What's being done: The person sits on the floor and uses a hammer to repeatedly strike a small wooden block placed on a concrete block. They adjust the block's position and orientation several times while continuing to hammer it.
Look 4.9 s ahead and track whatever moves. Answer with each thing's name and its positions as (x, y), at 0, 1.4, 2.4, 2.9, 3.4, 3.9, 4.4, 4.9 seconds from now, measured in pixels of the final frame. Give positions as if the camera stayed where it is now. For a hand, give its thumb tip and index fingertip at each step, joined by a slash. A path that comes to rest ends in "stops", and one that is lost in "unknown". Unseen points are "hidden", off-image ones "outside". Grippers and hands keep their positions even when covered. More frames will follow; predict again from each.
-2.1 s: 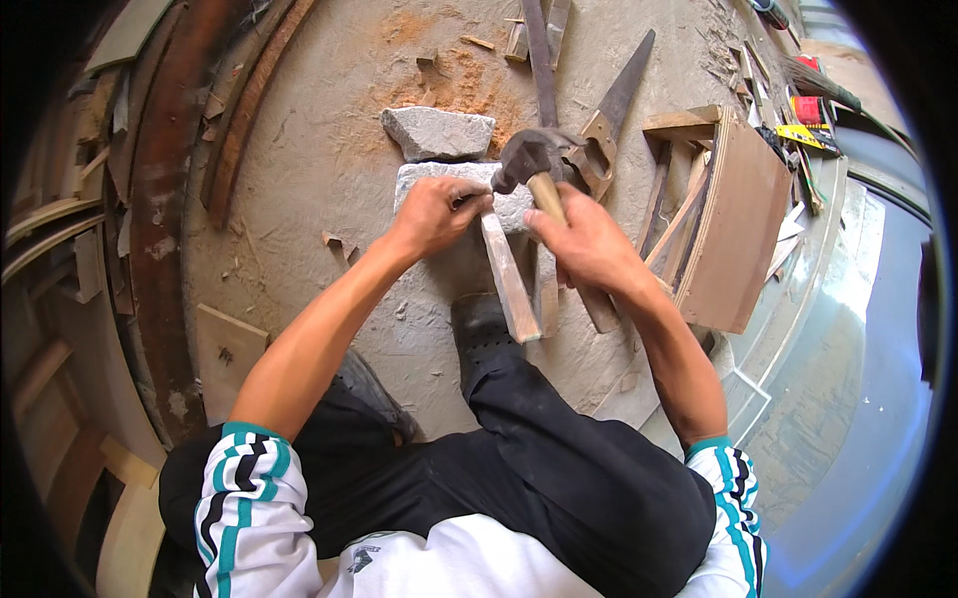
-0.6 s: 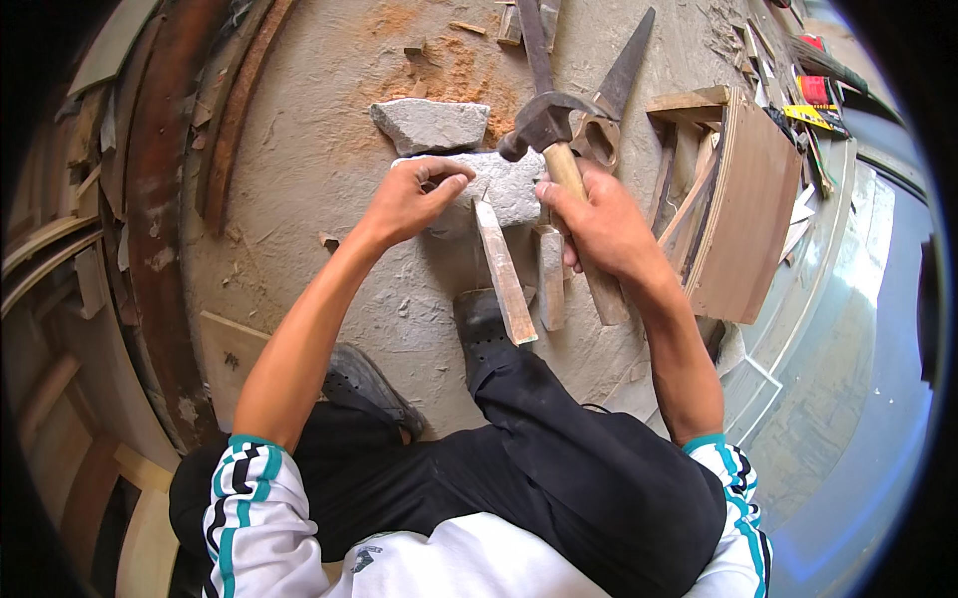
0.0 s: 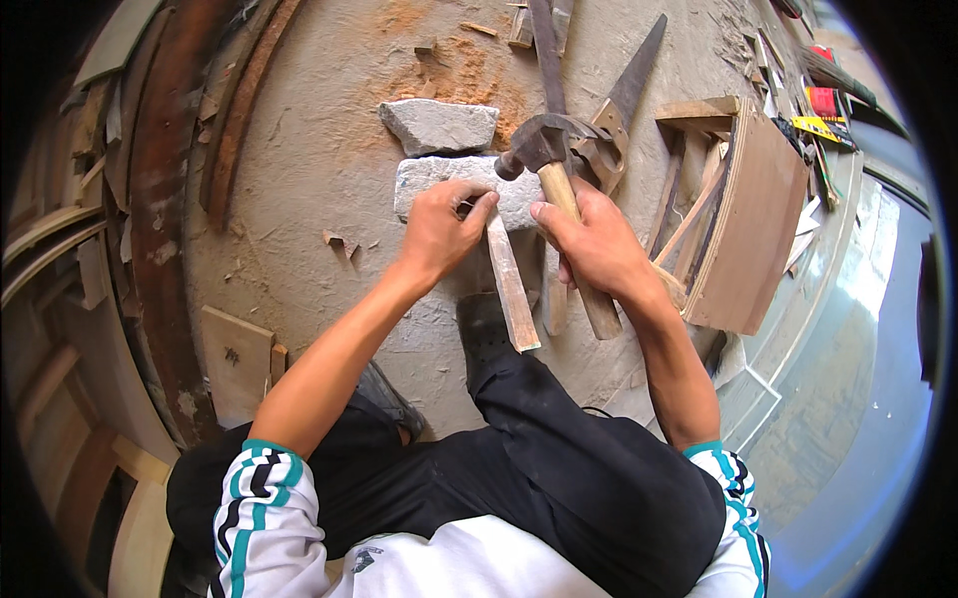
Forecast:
claw hammer with wooden handle: (560, 191) (563, 146) (557, 157) (566, 167) (564, 145) (570, 117) (592, 140) (571, 223)
left hand: (495, 198)/(490, 194) (495, 196)/(486, 188) (495, 196)/(487, 189) (466, 201)/(464, 221) (519, 237)/(526, 254) (519, 239)/(524, 254) (513, 237)/(516, 252) (505, 239)/(521, 249)
right hand: (538, 207)/(550, 217) (536, 162)/(555, 173) (527, 172)/(550, 187) (534, 181)/(555, 193) (534, 165)/(548, 180) (540, 147)/(560, 158) (569, 148)/(580, 162) (550, 232)/(554, 210)

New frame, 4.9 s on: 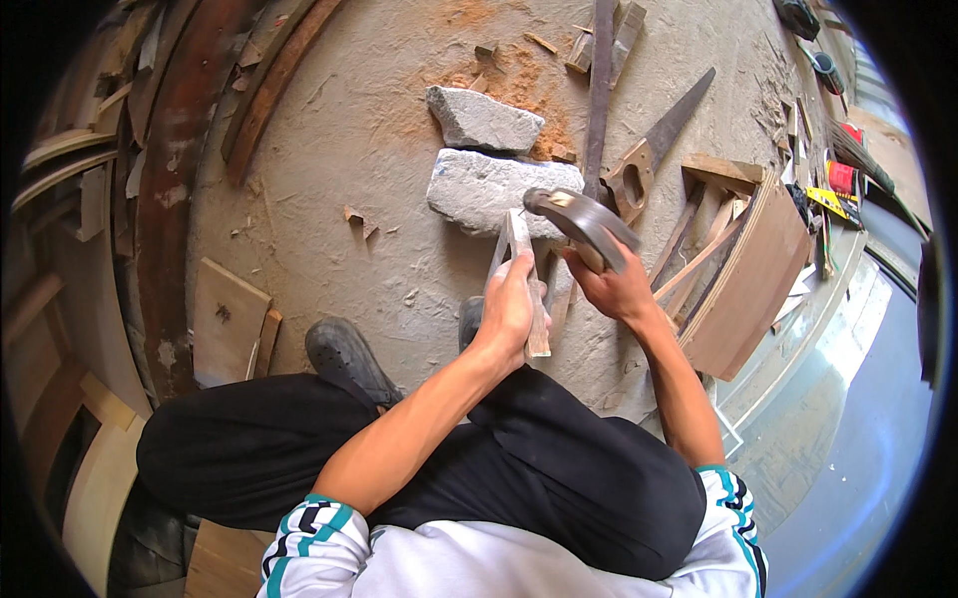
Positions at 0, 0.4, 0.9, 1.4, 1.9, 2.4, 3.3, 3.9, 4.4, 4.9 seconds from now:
claw hammer with wooden handle: (590, 250) (583, 245) (588, 216) (597, 212) (629, 174) (598, 198) (579, 188) (591, 251) (585, 229) (599, 253)
left hand: (526, 252)/(537, 263) (528, 248)/(537, 262) (515, 246)/(537, 260) (512, 248)/(534, 261) (511, 247)/(534, 261) (468, 185)/(449, 186) (463, 167)/(447, 156) (519, 245)/(542, 272) (508, 249)/(538, 281) (511, 249)/(543, 279)
right hand: (570, 254)/(576, 234) (559, 248)/(564, 231) (569, 211)/(588, 222) (575, 213)/(593, 226) (593, 186)/(605, 193) (572, 200)/(590, 194) (557, 191)/(575, 181) (567, 256)/(575, 255) (565, 230)/(580, 241) (575, 263)/(585, 246)

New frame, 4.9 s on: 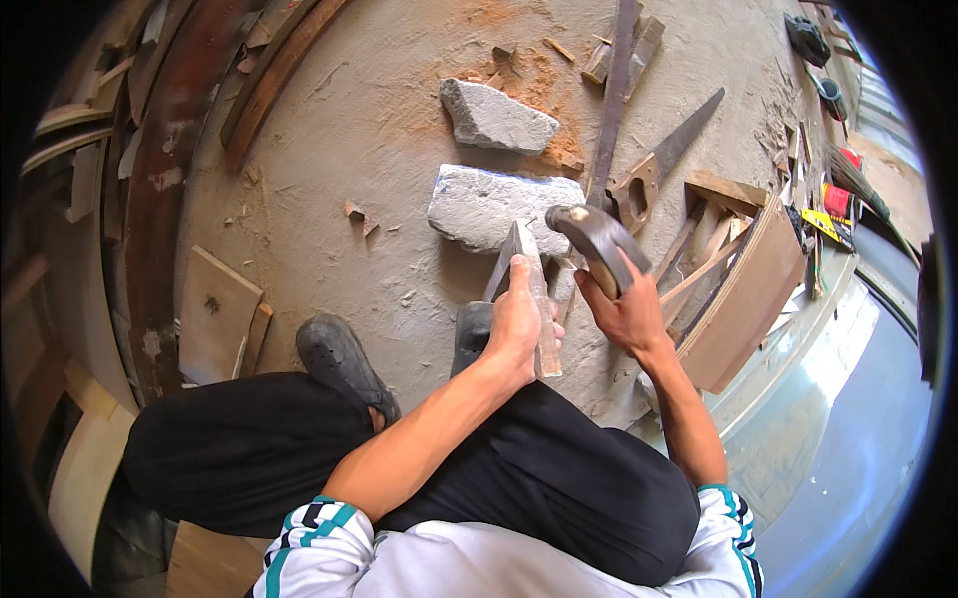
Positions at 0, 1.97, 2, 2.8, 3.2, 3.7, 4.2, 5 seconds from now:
claw hammer with wooden handle: (605, 266) (654, 163) (655, 157) (612, 158) (602, 165) (601, 189) (623, 175) (604, 196)
right hand: (582, 274)/(591, 258) (618, 169)/(628, 195) (616, 168)/(627, 193) (584, 157)/(601, 184) (570, 164)/(590, 187) (578, 183)/(604, 204) (597, 181)/(618, 202) (581, 198)/(598, 216)

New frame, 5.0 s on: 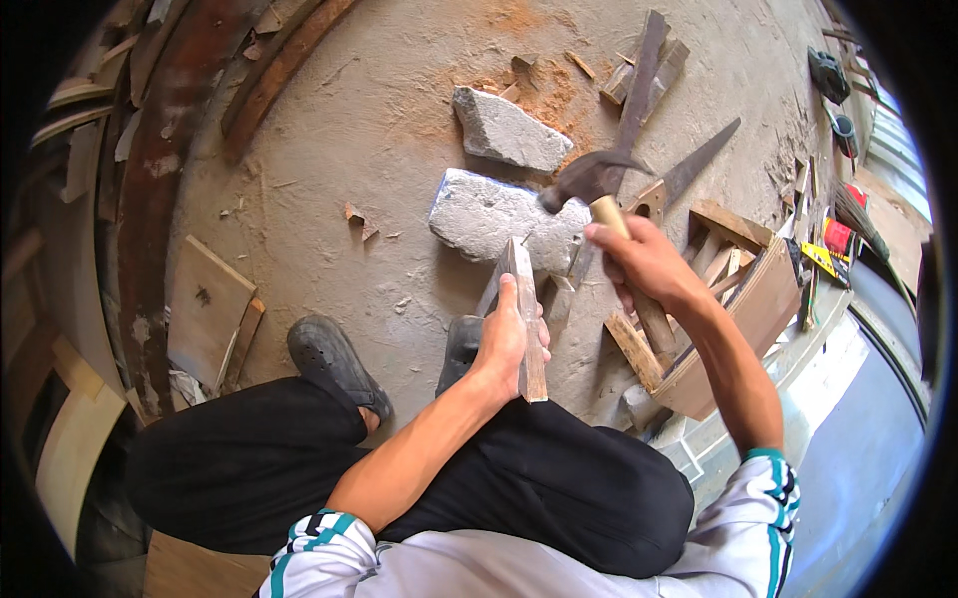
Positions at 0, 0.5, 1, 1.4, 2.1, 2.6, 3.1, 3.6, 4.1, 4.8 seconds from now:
claw hammer with wooden handle: (612, 226) (612, 264) (585, 275) (590, 262) (638, 186) (594, 242) (605, 198) (636, 193) (604, 288) (657, 183)
right hand: (589, 226)/(604, 245) (595, 254)/(594, 277) (571, 267)/(571, 283) (570, 255)/(570, 274) (605, 201)/(609, 214) (580, 225)/(598, 241) (580, 210)/(594, 221) (606, 198)/(613, 217) (580, 293)/(579, 272) (629, 180)/(638, 208)

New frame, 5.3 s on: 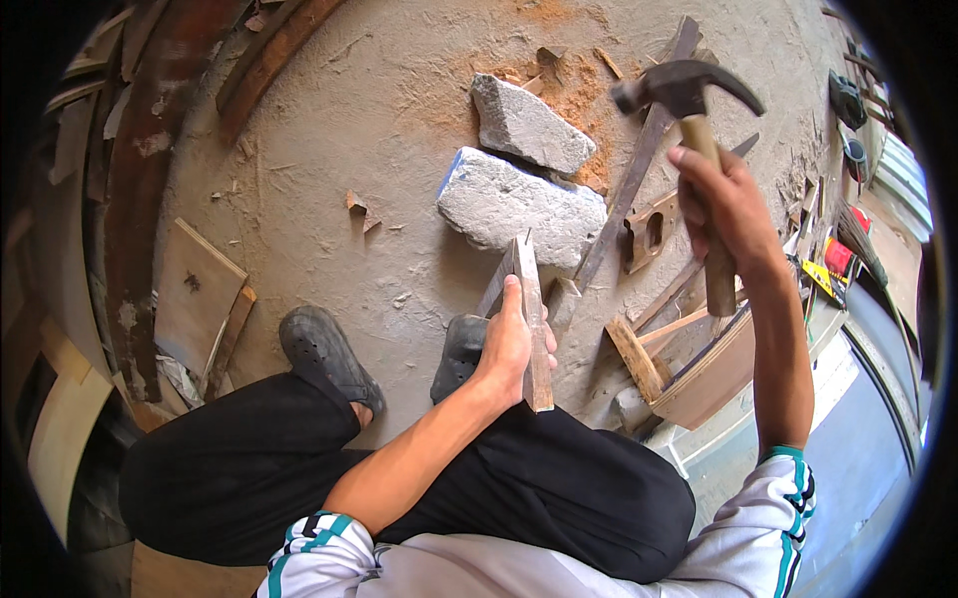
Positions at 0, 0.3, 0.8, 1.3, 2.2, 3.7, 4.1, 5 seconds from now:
claw hammer with wooden handle: (702, 149) (650, 226) (625, 292) (613, 290) (630, 208) (628, 283) (617, 329) (614, 365)
V-shaped wooden piece with nail: (533, 321) (534, 321) (523, 311) (519, 306) (535, 309) (528, 311) (496, 299) (463, 299)
left hand: (509, 274)/(542, 317) (521, 273)/(514, 297) (531, 235)/(517, 218) (527, 230)/(525, 221) (510, 271)/(549, 296) (562, 289)/(539, 284) (538, 292)/(526, 283) (502, 296)/(493, 278)
right hand: (666, 157)/(680, 179) (615, 232)/(627, 244) (590, 279)/(592, 287) (573, 272)/(579, 278) (602, 203)/(605, 187) (599, 275)/(608, 258) (597, 312)/(613, 302) (536, 334)/(562, 323)

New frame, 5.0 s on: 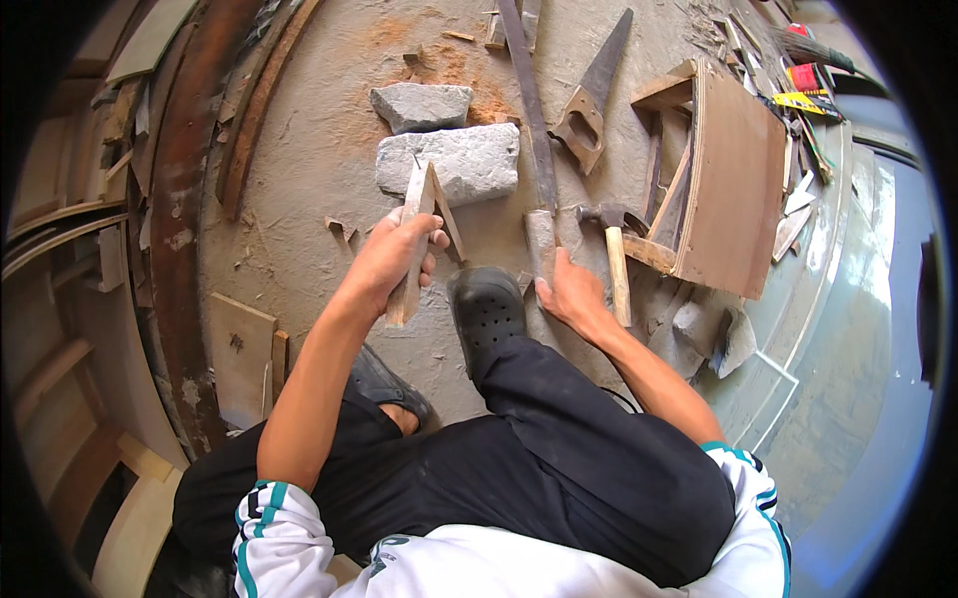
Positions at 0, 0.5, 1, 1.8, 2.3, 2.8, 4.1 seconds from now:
V-shaped wooden piece with nail: (413, 241) (420, 263) (446, 252) (458, 248) (462, 252) (474, 222) (514, 236)
short flat wooden block: (542, 257) (508, 216) (440, 178) (451, 179) (447, 180) (454, 175) (454, 175)
left hand: (437, 219)/(436, 219) (441, 238)/(431, 226) (469, 220)/(448, 214) (475, 206)/(453, 214) (468, 196)/(474, 223) (475, 173)/(476, 203) (489, 183)/(510, 215)
right hand: (541, 282)/(562, 262) (534, 239)/(532, 206) (466, 159)/(455, 147) (502, 199)/(467, 153) (497, 197)/(474, 140) (540, 250)/(547, 245) (501, 236)/(505, 242)

